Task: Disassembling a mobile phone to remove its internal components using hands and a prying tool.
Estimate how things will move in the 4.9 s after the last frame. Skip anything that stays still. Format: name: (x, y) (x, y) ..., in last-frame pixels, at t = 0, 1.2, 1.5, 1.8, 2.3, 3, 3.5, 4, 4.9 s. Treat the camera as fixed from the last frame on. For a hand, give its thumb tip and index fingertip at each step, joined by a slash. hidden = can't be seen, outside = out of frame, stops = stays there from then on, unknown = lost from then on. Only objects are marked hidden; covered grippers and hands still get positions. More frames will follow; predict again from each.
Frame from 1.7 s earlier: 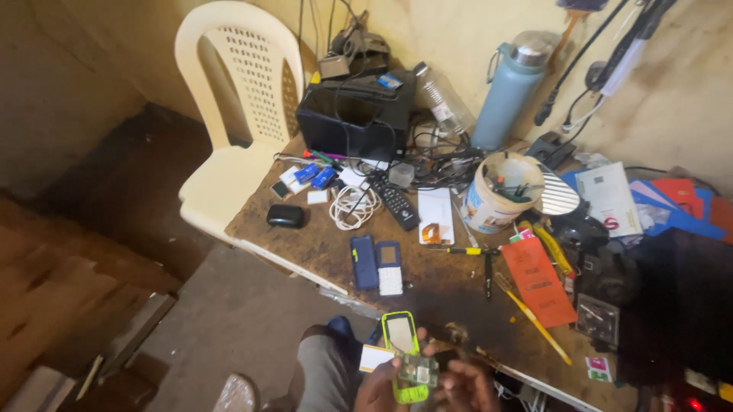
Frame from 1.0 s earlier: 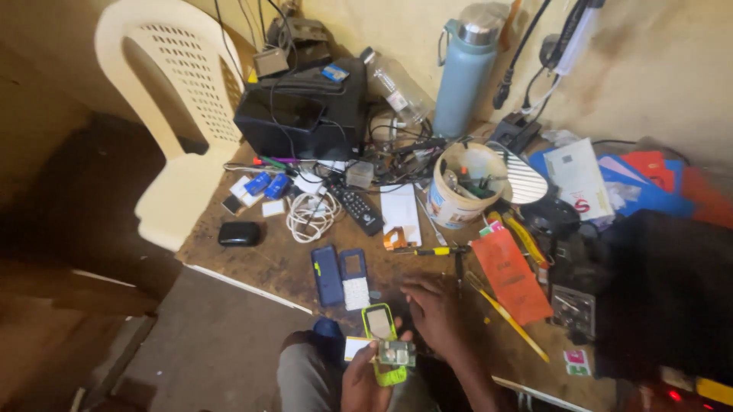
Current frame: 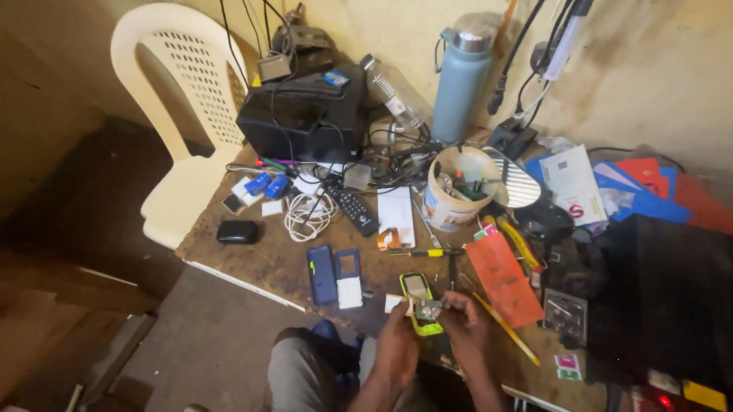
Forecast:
phone circuit board with white screen: (421, 309) (405, 309) (405, 309) (405, 309) (411, 310) stops
left hand: (406, 302)/(420, 297) (415, 349)/(423, 331) (422, 347)/(439, 342) (412, 350)/(414, 362) (391, 336)/(388, 307) (390, 325)/(393, 296) (398, 327)/(400, 295) stops
right hand: (437, 312)/(446, 295) (442, 321)/(433, 301) (419, 331)/(429, 289) (434, 337)/(413, 303) (439, 327)/(435, 310) (437, 325)/(432, 299) (436, 318)/(439, 299) (433, 316)/(434, 298) (429, 314)/(434, 299)

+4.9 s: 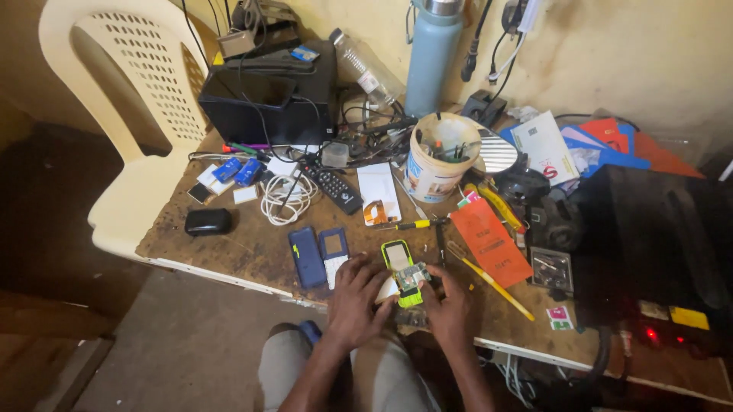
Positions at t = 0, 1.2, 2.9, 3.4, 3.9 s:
soldering iron: hidden hidden hidden (542, 373) (385, 338)
right hand: (423, 285)/(426, 270) (427, 286)/(428, 282) outside (543, 398)/(556, 388) (424, 369)/(415, 360)

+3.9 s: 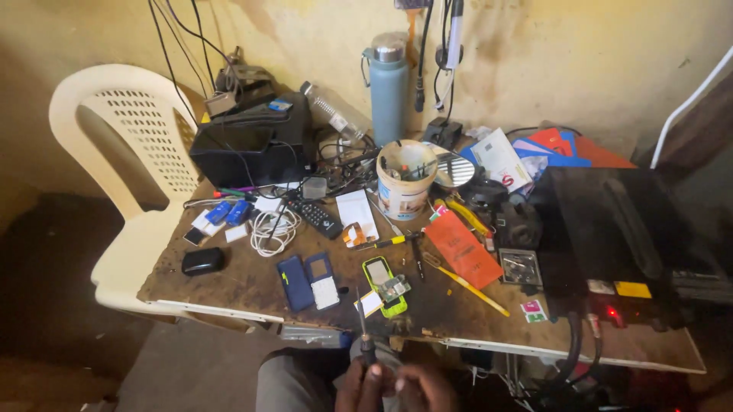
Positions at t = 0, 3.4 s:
right hand: (406, 375)/(399, 367) (414, 300)/(411, 297)

